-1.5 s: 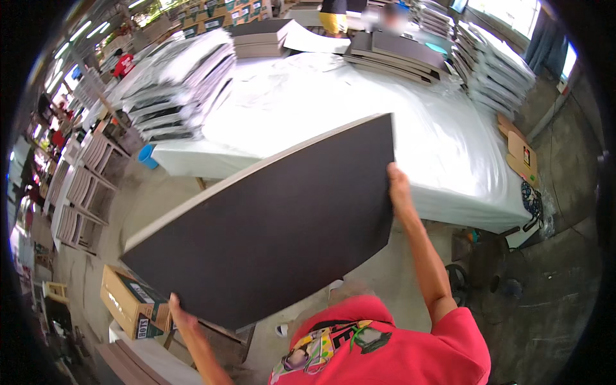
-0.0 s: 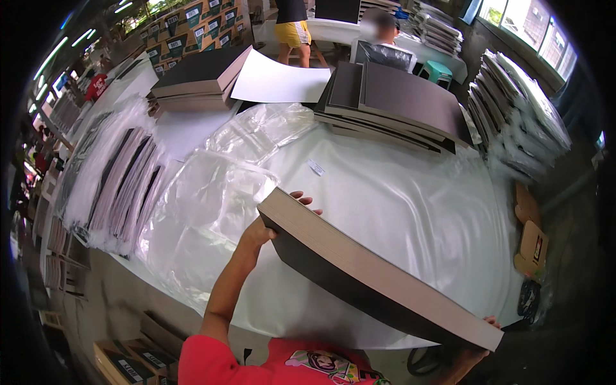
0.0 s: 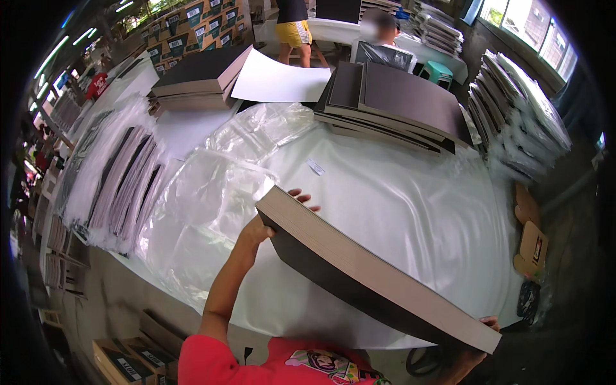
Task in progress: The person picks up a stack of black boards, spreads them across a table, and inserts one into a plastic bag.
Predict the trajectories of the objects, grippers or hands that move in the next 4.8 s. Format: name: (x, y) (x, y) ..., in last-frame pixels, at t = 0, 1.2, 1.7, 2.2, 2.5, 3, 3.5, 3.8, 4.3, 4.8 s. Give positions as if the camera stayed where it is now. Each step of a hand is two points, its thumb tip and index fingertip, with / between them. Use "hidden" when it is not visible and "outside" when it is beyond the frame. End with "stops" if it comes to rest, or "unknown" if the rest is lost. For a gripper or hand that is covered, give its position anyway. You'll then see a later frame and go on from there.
thick stack of black boards: (369, 281) (453, 335) (453, 335) (458, 332) (457, 334) (458, 333) (471, 337) (457, 335) stops
left hand: (268, 233)/(298, 187) (468, 306)/(464, 291) (461, 310)/(458, 294) stops
right hand: (490, 342)/(491, 316) (464, 367)/(482, 337) (479, 347)/(482, 339) (482, 340)/(483, 331) (479, 340)/(482, 330) (477, 338)/(483, 330) (477, 337)/(483, 330) (476, 336)/(484, 332) (476, 341)/(482, 334) (473, 341)/(481, 334)

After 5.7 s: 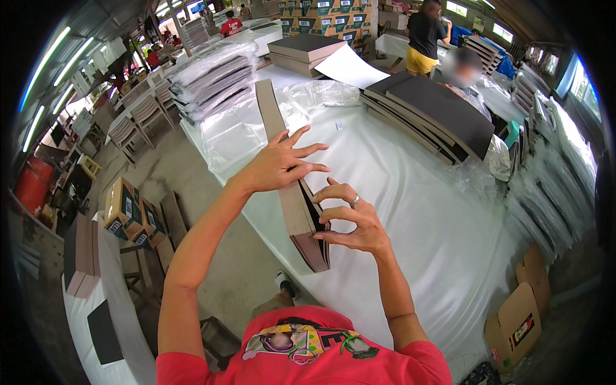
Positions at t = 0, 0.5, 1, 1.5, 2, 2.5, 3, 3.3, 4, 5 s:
right hand: (316, 236)/(322, 221) (317, 235)/(321, 222) (317, 240)/(316, 225) (314, 238)/(317, 224) (311, 241)/(313, 225) (310, 237)/(312, 225) (311, 237)/(313, 225) (311, 237)/(314, 225) (312, 240)/(310, 226) (311, 237)/(304, 226)

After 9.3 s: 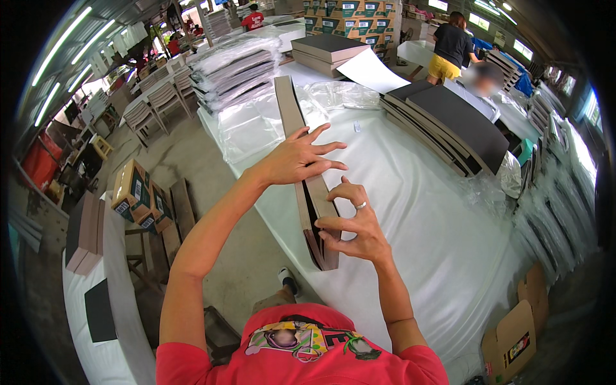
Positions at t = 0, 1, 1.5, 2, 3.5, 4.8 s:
thick stack of black boards: (310, 183) (309, 182) (308, 181) (308, 181) (308, 180) (335, 171)

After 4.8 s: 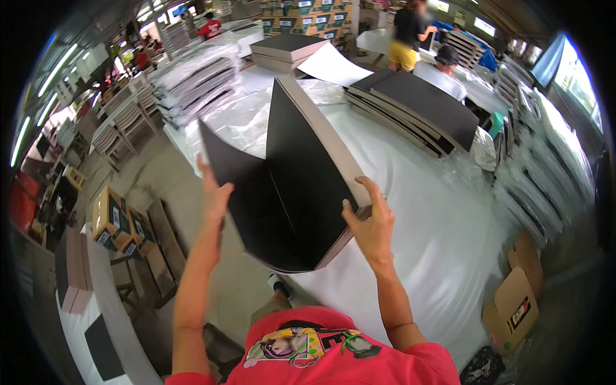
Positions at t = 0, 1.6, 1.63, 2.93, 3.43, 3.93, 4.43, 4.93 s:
thick stack of black boards: (313, 173) (389, 260) (389, 259) (408, 265) stops
thin stack of black boards: (245, 197) (288, 183) (288, 183) (288, 183) (277, 193) (257, 203) (229, 185) (229, 185)
left hand: (225, 188)/(201, 157) (349, 213)/(345, 196) (353, 214)/(349, 198) (385, 216)/(386, 193) (234, 222)/(236, 224) (230, 200)/(230, 182) (158, 264)/(157, 261) (92, 285)/(97, 291)
right hand: (348, 202)/(359, 180) (443, 285)/(447, 289) (443, 278)/(444, 284) (453, 288)/(458, 295) (323, 222)/(336, 218) (315, 236)/(315, 239) (285, 199)/(295, 195) (119, 200)/(123, 199)

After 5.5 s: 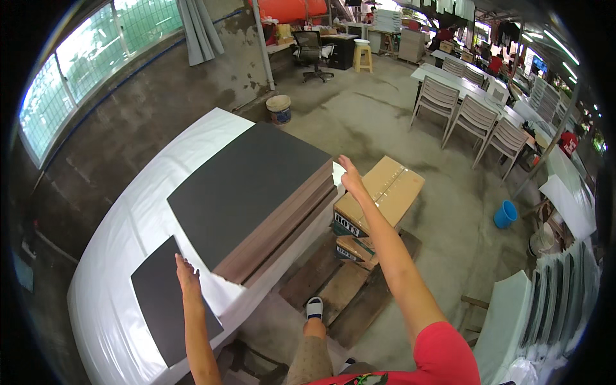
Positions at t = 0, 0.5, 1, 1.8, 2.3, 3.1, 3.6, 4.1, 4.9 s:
thick stack of black boards: (250, 193) (250, 191) (255, 225) (345, 304) outside hidden hidden hidden hidden
left hand: (174, 254)/(184, 257) (192, 236)/(200, 236) (179, 278)/(188, 277) (252, 260)/(257, 256) (406, 330)/(410, 321) unknown
right hand: (341, 176)/(338, 156) (336, 173)/(331, 156) (345, 216)/(346, 220) (427, 293)/(415, 292) unknown

